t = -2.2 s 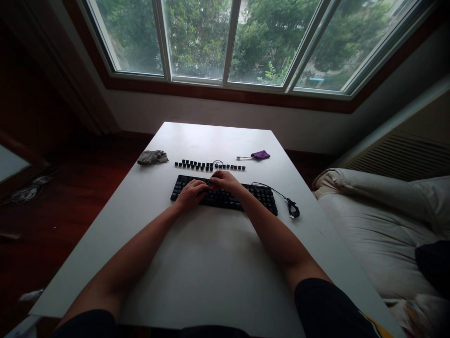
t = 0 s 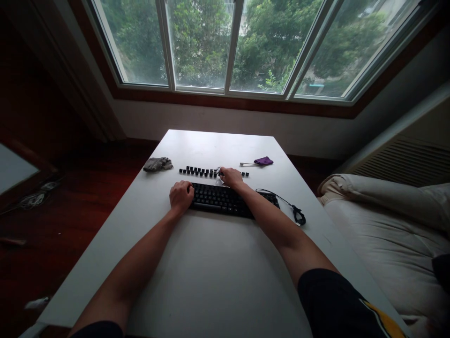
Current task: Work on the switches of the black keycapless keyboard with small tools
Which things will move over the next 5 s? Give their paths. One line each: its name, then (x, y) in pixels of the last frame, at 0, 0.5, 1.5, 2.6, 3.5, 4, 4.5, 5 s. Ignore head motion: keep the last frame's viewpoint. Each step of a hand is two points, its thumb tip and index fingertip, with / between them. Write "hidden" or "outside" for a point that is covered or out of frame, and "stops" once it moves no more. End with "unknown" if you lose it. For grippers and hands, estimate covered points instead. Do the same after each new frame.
wire keycap puller with black handle: hidden hidden (230, 172) (228, 172) (228, 177) (227, 176) (228, 181) (225, 182)
left hand: (192, 187)/(192, 188) (192, 187)/(193, 188) (217, 211)/(221, 196) (213, 212)/(216, 195) (211, 214)/(215, 196) (216, 215)/(218, 195) stops
right hand: (221, 177)/(221, 173) (221, 178)/(221, 173) (228, 171)/(225, 178) (231, 172)/(227, 169) (226, 175)/(228, 173) (226, 175)/(225, 175) (229, 169)/(226, 179) (224, 173)/(224, 183)

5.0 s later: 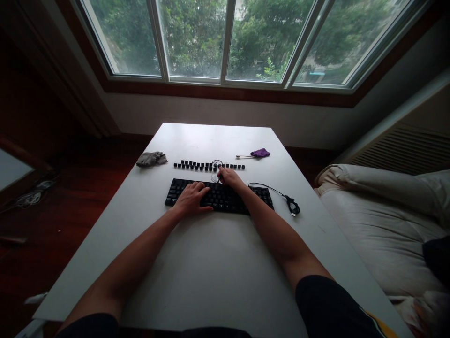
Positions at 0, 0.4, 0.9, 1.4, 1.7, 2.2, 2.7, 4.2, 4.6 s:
right hand: (218, 166)/(218, 176) (215, 179)/(215, 182) (215, 184)/(215, 186) (221, 179)/(220, 180) (220, 181)/(218, 181) (217, 179)/(218, 180) (217, 178)/(217, 181) (214, 186)/(214, 186) (216, 189)/(214, 188)

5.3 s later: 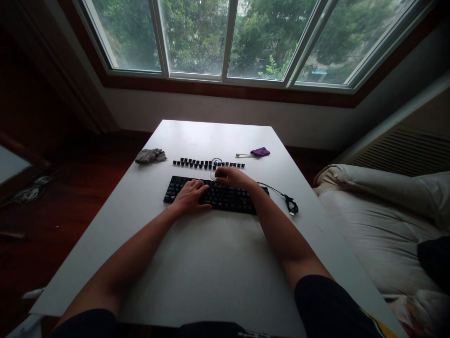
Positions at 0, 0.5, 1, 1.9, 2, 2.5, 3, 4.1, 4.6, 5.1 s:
black keycap: hidden hidden hidden hidden hidden hidden hidden hidden (214, 173) (204, 181)
left hand: (211, 206)/(211, 187) (211, 206)/(210, 188) (211, 206)/(211, 187) (210, 206)/(211, 187) (210, 206)/(211, 187) (211, 206)/(211, 187) (211, 206)/(211, 188) (210, 206)/(210, 187) (210, 201)/(210, 186) (203, 183)/(205, 180)
right hand: (217, 181)/(216, 178) (216, 180)/(215, 180) (215, 181)/(213, 181) (221, 174)/(220, 171) (220, 175)/(219, 172) (215, 173)/(219, 173) (215, 177)/(218, 176) (215, 182)/(216, 182) (225, 166)/(225, 165) (217, 177)/(212, 175)

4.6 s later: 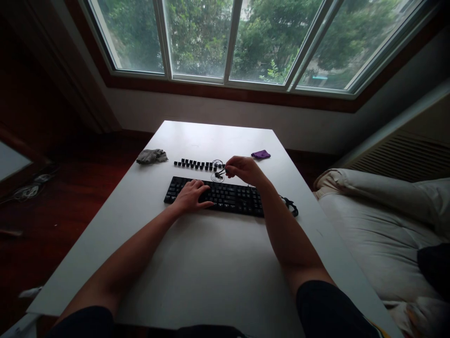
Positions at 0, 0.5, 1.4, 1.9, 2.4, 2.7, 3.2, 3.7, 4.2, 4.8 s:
wire keycap puller with black handle: (224, 170) (215, 176) (212, 179) (217, 176) hidden hidden hidden hidden hidden (230, 176)
black keycap: (217, 175) (207, 182) (205, 183) (203, 183) (206, 181) (206, 181) (223, 167) stops
left hand: (212, 203)/(212, 188) (206, 184)/(207, 182) (203, 184)/(202, 182) (202, 182)/(203, 181) (205, 184)/(207, 181) (203, 182)/(206, 181) (212, 201)/(215, 201) (211, 200)/(213, 200) (212, 202)/(214, 201) (216, 209)/(219, 193)
right hand: (228, 168)/(228, 168) (220, 179)/(215, 177) (215, 183)/(211, 181) (215, 173)/(215, 180) (209, 184)/(207, 180) (211, 184)/(208, 180) (224, 170)/(225, 166) (222, 172)/(222, 167) (225, 170)/(225, 168) (234, 175)/(228, 173)

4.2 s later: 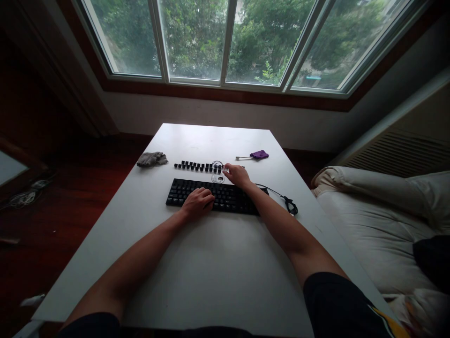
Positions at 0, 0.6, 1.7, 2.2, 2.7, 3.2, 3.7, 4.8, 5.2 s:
wire keycap puller with black handle: hidden (230, 177) (239, 170) (237, 172) (232, 173) stops
left hand: (213, 202)/(215, 202) (217, 209)/(220, 194) (218, 209)/(220, 194) (218, 208)/(220, 193) (219, 205)/(221, 193) (223, 191)/(223, 187) (224, 189)/(225, 187) stops
right hand: (224, 171)/(224, 169) (233, 176)/(227, 174) (244, 166)/(240, 163) (237, 170)/(238, 168) (231, 175)/(231, 178) (233, 176)/(234, 175) stops

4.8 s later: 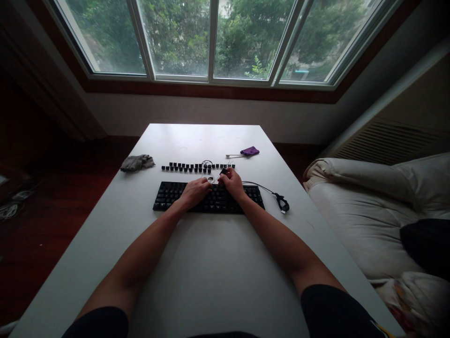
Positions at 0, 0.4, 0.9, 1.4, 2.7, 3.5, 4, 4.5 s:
wire keycap puller with black handle: (223, 173) (219, 175) (214, 176) (212, 181) (217, 178) (216, 180) (217, 180) (224, 176)
right hand: (221, 174)/(223, 174) (219, 176)/(220, 175) (213, 178)/(213, 178) (211, 188)/(210, 187) (215, 182)/(216, 181) (214, 185)/(213, 183) (214, 185)/(214, 184) (223, 178)/(224, 179)

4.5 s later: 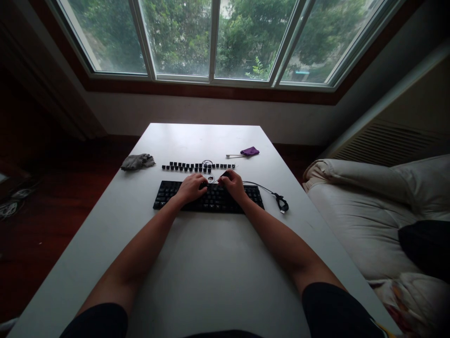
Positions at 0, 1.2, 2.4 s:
left hand: (207, 188)/(209, 185) (209, 183)/(208, 176) (211, 182)/(211, 173)
right hand: (223, 178)/(224, 178) (222, 178)/(223, 176) (215, 183)/(213, 178)

